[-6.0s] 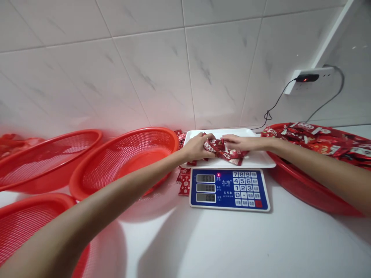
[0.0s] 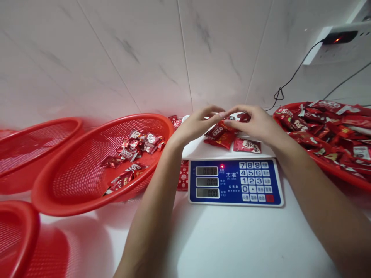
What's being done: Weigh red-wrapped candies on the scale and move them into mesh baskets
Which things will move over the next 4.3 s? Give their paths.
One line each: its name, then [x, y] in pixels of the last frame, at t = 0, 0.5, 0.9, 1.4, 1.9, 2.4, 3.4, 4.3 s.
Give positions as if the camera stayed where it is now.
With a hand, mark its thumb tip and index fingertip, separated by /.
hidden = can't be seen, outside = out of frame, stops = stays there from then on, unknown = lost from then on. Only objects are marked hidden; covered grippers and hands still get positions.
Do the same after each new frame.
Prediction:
left hand: [227, 114]/[227, 116] [226, 113]/[227, 113] [228, 113]/[228, 114] [226, 114]/[227, 115] [226, 115]/[226, 115] [224, 116]/[226, 116] [244, 154]/[240, 113] [240, 141]/[240, 121]
right hand: [222, 122]/[223, 119] [223, 112]/[224, 108] [222, 112]/[224, 109] [219, 116]/[223, 111] [221, 117]/[224, 108] [221, 116]/[224, 109] [224, 114]/[226, 114] [240, 145]/[236, 119]

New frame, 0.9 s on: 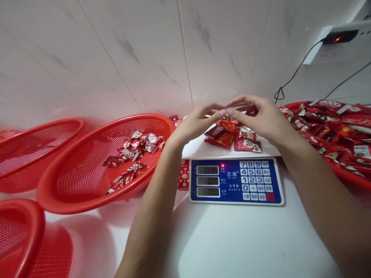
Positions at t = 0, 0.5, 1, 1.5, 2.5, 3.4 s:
left hand: [228, 113]/[228, 114] [226, 114]/[227, 114] [226, 115]/[226, 114] [224, 115]/[226, 115] [244, 153]/[240, 112] [240, 140]/[240, 120]
right hand: [222, 112]/[224, 109] [219, 115]/[223, 110] [221, 116]/[224, 108] [221, 115]/[224, 109] [224, 114]/[226, 114] [240, 144]/[236, 118]

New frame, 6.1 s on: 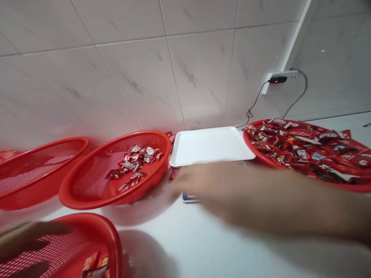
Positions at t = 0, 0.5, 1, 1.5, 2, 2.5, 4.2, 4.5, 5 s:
handful of small red-wrapped candies: hidden hidden hidden [236, 116] [207, 141] [204, 145] stops
handful of red candy packets: hidden hidden hidden hidden hidden hidden [252, 115] [219, 141] [221, 139]

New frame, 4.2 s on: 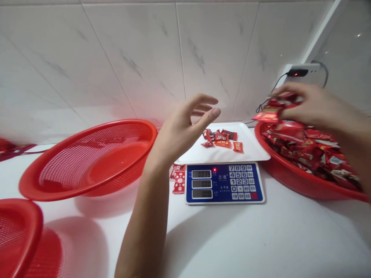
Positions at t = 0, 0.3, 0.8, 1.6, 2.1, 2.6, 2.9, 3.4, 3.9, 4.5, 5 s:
handful of red candy packets: [279, 110] [230, 138] [236, 136] [226, 141] stops
large red candy packet with black character: hidden hidden hidden [219, 133] [216, 97] [220, 95] [210, 113] [211, 108] [210, 115] hidden hidden
left hand: [221, 110]/[220, 107] [214, 111]/[213, 107] [217, 113]/[216, 111] [218, 136]/[221, 129] [229, 94]/[212, 93] [232, 89]/[213, 94] [210, 119]/[211, 109] [212, 116]/[209, 107] [210, 122]/[210, 113] [218, 115]/[219, 110] [222, 116]/[221, 112]
right hand: [257, 120]/[255, 107] [222, 137]/[215, 127] [230, 121]/[227, 117] [223, 118]/[219, 115] [234, 109]/[232, 98] [236, 107]/[233, 95] [226, 116]/[221, 110] [238, 105]/[233, 96] [236, 111]/[228, 103] stops

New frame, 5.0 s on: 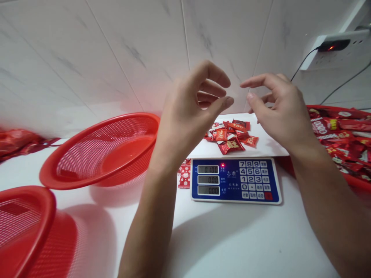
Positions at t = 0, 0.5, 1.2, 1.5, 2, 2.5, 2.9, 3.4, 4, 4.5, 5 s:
long red-wrapped candy: hidden hidden hidden [290, 108] [257, 129] stops
left hand: [231, 100]/[230, 94] [224, 98]/[223, 88] [229, 97]/[228, 90] [227, 98]/[227, 92] [228, 96]/[227, 93] [230, 97]/[228, 97] [227, 97]/[228, 92] [229, 98]/[229, 94] [230, 97]/[230, 93] [230, 99]/[231, 94] [234, 99]/[231, 93]
right hand: [247, 96]/[238, 86] [309, 144]/[304, 143] [295, 131]/[302, 129] [298, 115]/[294, 116] [269, 117]/[268, 99] unknown

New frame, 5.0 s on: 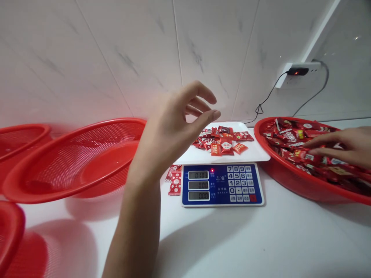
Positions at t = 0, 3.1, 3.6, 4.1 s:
left hand: [220, 113]/[218, 108] [200, 113]/[203, 109] [205, 107]/[200, 105] [200, 112]/[201, 110]

